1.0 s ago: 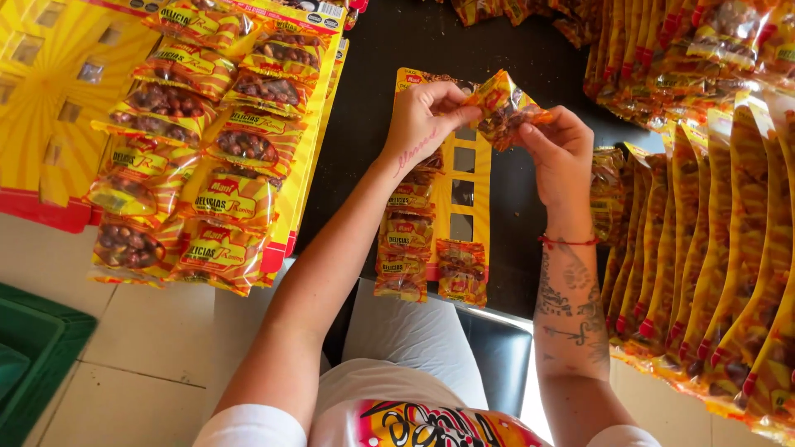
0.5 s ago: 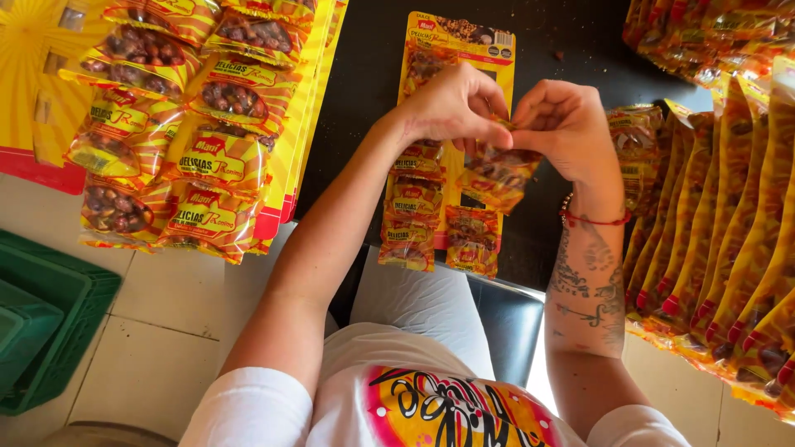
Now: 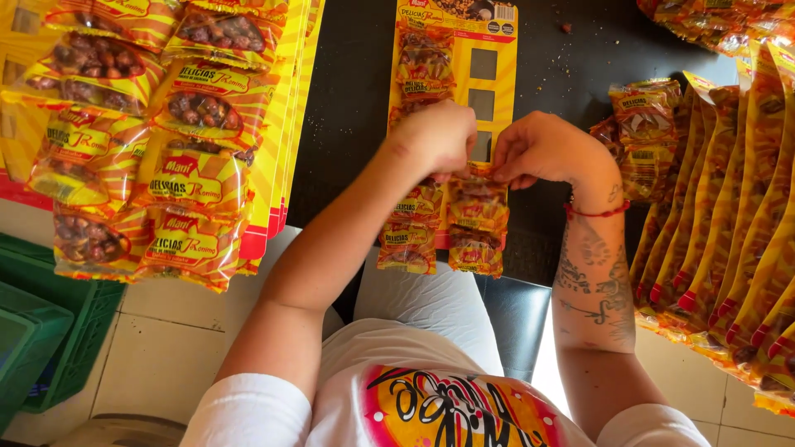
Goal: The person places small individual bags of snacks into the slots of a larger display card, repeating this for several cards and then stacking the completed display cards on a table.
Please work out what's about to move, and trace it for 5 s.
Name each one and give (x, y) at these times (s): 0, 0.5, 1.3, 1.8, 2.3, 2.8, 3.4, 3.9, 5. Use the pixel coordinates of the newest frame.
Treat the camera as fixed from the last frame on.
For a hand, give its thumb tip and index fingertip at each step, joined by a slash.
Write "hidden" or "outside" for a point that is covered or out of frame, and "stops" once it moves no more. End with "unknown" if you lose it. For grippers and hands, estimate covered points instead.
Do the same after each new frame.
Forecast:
small orange snack bag: hidden hidden (473, 3) (484, 164) (481, 138) (475, 151) stops
small orange snack bag: hidden hidden hidden hidden hidden outside outside (536, 57) hidden
left hand: (458, 176)/(456, 165) (511, 78)/(489, 90) (521, 54)/(508, 1) (513, 138)/(506, 141) (475, 106)/(479, 106) (515, 82)/(505, 89) (493, 34)/(492, 18) (511, 88)/(511, 66) (518, 115)/(505, 79)
right hand: (498, 178)/(498, 169) outside (496, 93)/(488, 68) (539, 118)/(536, 120) (511, 92)/(514, 82) outside outside/(548, 1) (571, 38)/(584, 35) outside

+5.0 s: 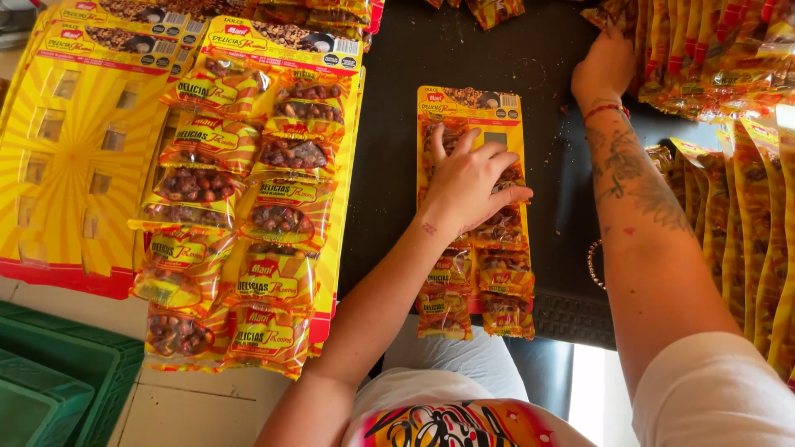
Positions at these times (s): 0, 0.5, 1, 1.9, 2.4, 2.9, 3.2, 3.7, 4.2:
small orange snack bag: (504, 271) (504, 271) (504, 271) (511, 274) (484, 421) (336, 313) (285, 275) stops
small orange snack bag: (501, 228) (501, 228) (501, 228) (506, 226) (497, 377) (338, 221) (297, 203) stops
small orange snack bag: hidden (492, 186) (499, 186) (510, 186) (512, 335) (373, 130) (307, 141) stops
small orange snack bag: (604, 17) (504, 105) (522, 155) (508, 147) (526, 292) (411, 55) (327, 85) (327, 85) hidden
yellow display card with snack bags: (472, 211) (472, 211) (472, 211) (475, 206) (474, 352) (288, 202) (251, 201) stops
empty yellow slotted display card: (77, 151) (77, 151) (77, 151) (77, 151) (77, 151) (77, 151) (77, 151) (119, 131) (20, 91)
left hand: (534, 191)/(517, 158) (491, 113)/(496, 105) (505, 132)/(505, 138) (469, 314)/(510, 283) outside (246, 370)/(261, 406) (30, 394)/(92, 295) (166, 41)/(166, 42) outside
right hand: (602, 60)/(602, 41) (503, 154)/(499, 160) (543, 128)/(550, 128) (580, 207)/(571, 206) (521, 348)/(483, 333) (365, 188)/(413, 132) (350, 169)/(371, 109) (474, 194)/(476, 175) outside

